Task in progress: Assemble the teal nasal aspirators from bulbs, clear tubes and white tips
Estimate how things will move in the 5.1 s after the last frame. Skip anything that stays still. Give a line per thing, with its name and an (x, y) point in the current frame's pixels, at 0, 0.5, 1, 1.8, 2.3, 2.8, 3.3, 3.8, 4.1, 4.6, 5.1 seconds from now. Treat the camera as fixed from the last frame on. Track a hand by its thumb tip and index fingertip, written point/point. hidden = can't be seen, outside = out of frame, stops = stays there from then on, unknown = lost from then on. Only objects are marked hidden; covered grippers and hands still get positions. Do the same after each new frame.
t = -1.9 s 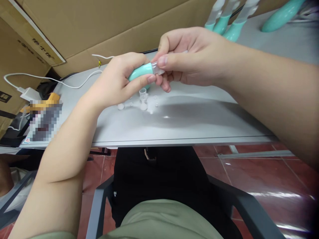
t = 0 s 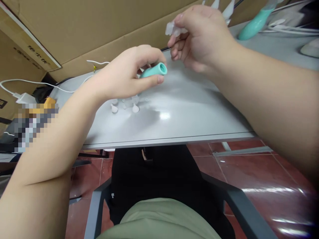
teal bulb: (153, 72) (169, 75) (169, 83) stops
clear tube: (173, 29) (175, 30) (173, 40) (159, 70) (162, 86) (164, 88) (161, 83) (160, 72) (158, 69) (159, 68) (161, 68)
white tip: hidden hidden (198, 11) (166, 54) (168, 84) (179, 82) (175, 102) stops
left hand: (161, 84)/(161, 77) (193, 79)/(192, 55) unknown
right hand: (166, 24)/(177, 22) (171, 25)/(177, 19) (154, 19)/(178, 30) (153, 66)/(162, 64) (165, 89)/(168, 86) (177, 85)/(177, 82) (169, 111)/(171, 105) (156, 76)/(166, 74) (151, 77)/(167, 71) (156, 80)/(167, 72) (158, 80)/(171, 73)

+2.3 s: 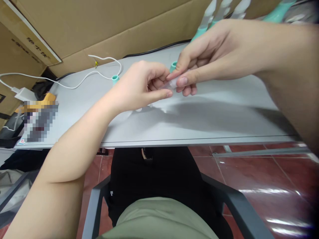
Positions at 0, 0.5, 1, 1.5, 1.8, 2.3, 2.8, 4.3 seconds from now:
clear tube: (167, 84) (170, 86) (167, 81) (167, 71) (166, 67) (169, 66) (171, 66) (174, 75)
white tip: (174, 82) (186, 80) (180, 102) stops
small clear valve cap: hidden hidden hidden hidden hidden (173, 63) (175, 64) (180, 73)
left hand: (172, 94)/(164, 91) (166, 93)/(162, 90) (167, 89)/(167, 79) (186, 85)/(157, 69) (190, 74)/(159, 70) (199, 69)/(164, 69) (211, 58)/(166, 68) (196, 78)/(167, 76)
right hand: (170, 87)/(173, 84) (185, 84)/(184, 80) (172, 110)/(175, 104) (162, 73)/(173, 71) (156, 73)/(173, 67) (162, 77)/(173, 69) (164, 77)/(178, 70) (172, 86)/(182, 78)

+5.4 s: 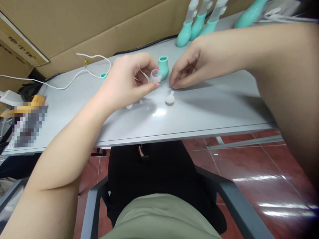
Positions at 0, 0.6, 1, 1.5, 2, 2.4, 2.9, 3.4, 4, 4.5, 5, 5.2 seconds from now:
clear tube: (155, 76) (155, 78) (164, 78) (165, 80) (167, 83) stops
white tip: (170, 98) (170, 98) (170, 98) (170, 98) (169, 90) (157, 54) (155, 62) (154, 66) (152, 59) (154, 66) (150, 58) (151, 58)
left hand: (155, 88)/(153, 80) (155, 85)/(161, 59) (159, 77)/(159, 54) (161, 99)/(179, 92) (160, 91)/(162, 98) (185, 136)/(183, 99) (155, 70)/(155, 71) (156, 75)/(141, 79) (163, 66)/(146, 72) (156, 74)/(145, 80) (158, 67)/(144, 72) (158, 68)/(146, 72)
right hand: (175, 84)/(169, 85) (162, 84)/(146, 72) (167, 80)/(162, 77) (171, 64)/(166, 65) (169, 57)/(166, 59) (151, 69)/(158, 48) (145, 78)/(157, 62) (145, 80)/(157, 67) (151, 62)/(150, 60) (152, 79)/(157, 65) (149, 56)/(146, 60) (152, 57)/(150, 59)

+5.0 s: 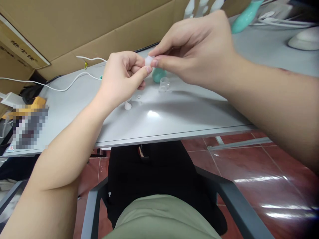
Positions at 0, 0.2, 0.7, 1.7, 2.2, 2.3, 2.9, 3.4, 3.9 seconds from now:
white tip: (149, 61) (149, 61) (153, 67) (164, 101) stops
left hand: (156, 70)/(143, 74) (156, 70)/(145, 74) (153, 75)/(151, 80) (162, 92)/(166, 88) (117, 105)/(116, 96) (102, 107)/(104, 102) (104, 115)/(105, 102) (106, 108)/(110, 103) (100, 105)/(101, 106)
right hand: (147, 59)/(145, 62) (151, 60)/(148, 62) (165, 66)/(165, 64) (181, 95)/(169, 92) (157, 84)/(159, 88) (148, 94)/(146, 96) (118, 96)/(122, 104) (117, 102)/(122, 106) (123, 98)/(128, 109)

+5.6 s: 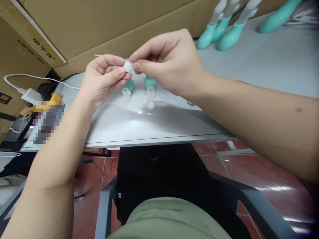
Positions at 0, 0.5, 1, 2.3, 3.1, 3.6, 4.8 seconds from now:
white tip: (128, 66) (129, 70) (130, 73) (131, 79) (121, 102) (126, 108) (126, 108)
clear tube: (127, 94) (127, 94) (127, 94) (127, 94) (127, 94) (128, 96) (129, 87)
left hand: (128, 66)/(123, 64) (130, 70)/(123, 68) (130, 74)/(127, 73) (130, 87)/(128, 81) (120, 108)/(123, 105) (129, 99)/(125, 97) (135, 89)/(123, 87)
right hand: (132, 66)/(129, 64) (130, 66)/(133, 67) (130, 72)/(135, 70) (128, 80)/(134, 76) (136, 91)/(143, 96) (141, 98)/(144, 101) (140, 79)/(138, 81)

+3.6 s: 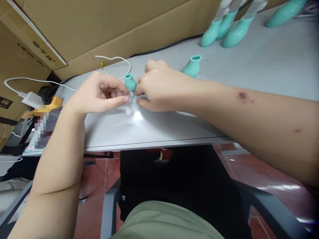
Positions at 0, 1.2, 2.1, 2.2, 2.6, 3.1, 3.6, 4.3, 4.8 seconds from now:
clear tube: (130, 98) (132, 89) (133, 81) (132, 81) (132, 81) (130, 81) (131, 80) stops
left hand: (131, 101)/(127, 98) (138, 91)/(125, 89) (133, 89)/(124, 82) (133, 89)/(124, 82) (134, 89)/(124, 83) (131, 81)/(123, 82) (131, 80)/(122, 83) (134, 79)/(120, 80) (138, 77)/(122, 80)
right hand: (143, 100)/(147, 103) (142, 80)/(141, 83) (134, 81)/(132, 77) (132, 80)/(133, 79) (133, 80)/(128, 84) (131, 82)/(123, 83) (130, 89)/(126, 82) (129, 88)/(129, 80) (130, 85)/(121, 78)

